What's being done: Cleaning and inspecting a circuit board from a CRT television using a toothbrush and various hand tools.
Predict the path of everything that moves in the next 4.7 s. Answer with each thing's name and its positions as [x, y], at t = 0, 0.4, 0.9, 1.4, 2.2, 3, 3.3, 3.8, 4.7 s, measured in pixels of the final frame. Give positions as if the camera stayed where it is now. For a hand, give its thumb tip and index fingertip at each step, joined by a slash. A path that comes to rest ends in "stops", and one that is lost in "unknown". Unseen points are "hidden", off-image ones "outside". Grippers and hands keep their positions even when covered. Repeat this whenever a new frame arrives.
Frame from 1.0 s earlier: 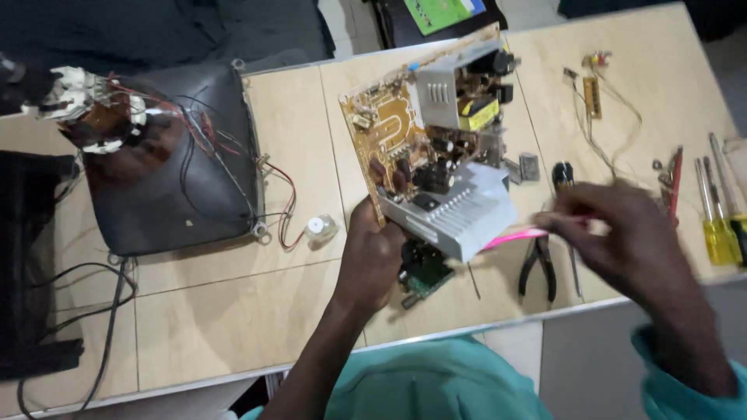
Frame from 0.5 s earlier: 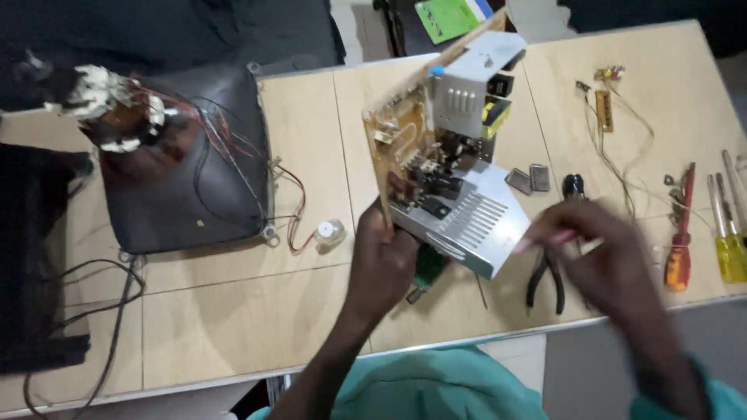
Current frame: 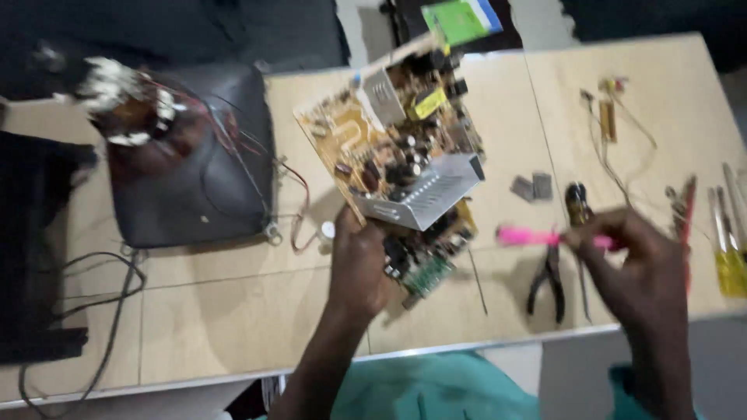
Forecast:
TV circuit board: [397, 163] [407, 166] [439, 168] [407, 156] [404, 157] [405, 154] [389, 156] [380, 122] [378, 99]
pink toothbrush: [554, 238] [539, 251] [514, 255] [585, 237] [523, 260] [511, 284] [534, 260] [535, 274] [622, 275]
left hand: [393, 215]/[383, 181] [390, 209]/[387, 179] [412, 217]/[405, 192] [393, 221]/[383, 185] [394, 209]/[387, 197] [381, 215]/[381, 202] [382, 204]/[379, 192] [376, 193]/[361, 168] [386, 174]/[358, 146]
right hand: [556, 234]/[570, 235] [555, 243]/[567, 249] [534, 250]/[545, 249] [586, 249]/[600, 253] [554, 273]/[558, 268] [548, 275]/[551, 274] [554, 267]/[565, 266] [552, 284]/[565, 284] [630, 281]/[650, 284]

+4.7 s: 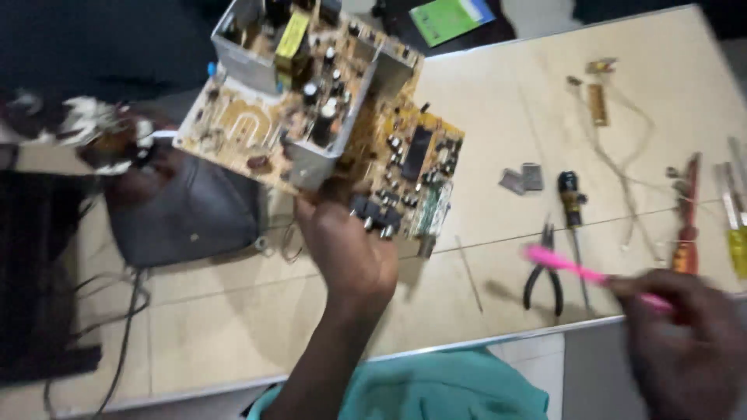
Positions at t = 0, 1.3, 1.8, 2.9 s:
TV circuit board: [333, 123] [394, 217] [445, 268] [391, 314]
pink toothbrush: [595, 278] [565, 309] [638, 231] [492, 270]
left hand: [346, 193]/[319, 168] [376, 206]/[395, 198] [427, 313]/[433, 225] [473, 320]/[452, 292]
right hand: [604, 283]/[623, 286] [473, 291]/[489, 211] [564, 267]/[530, 216] [477, 271]/[464, 274]

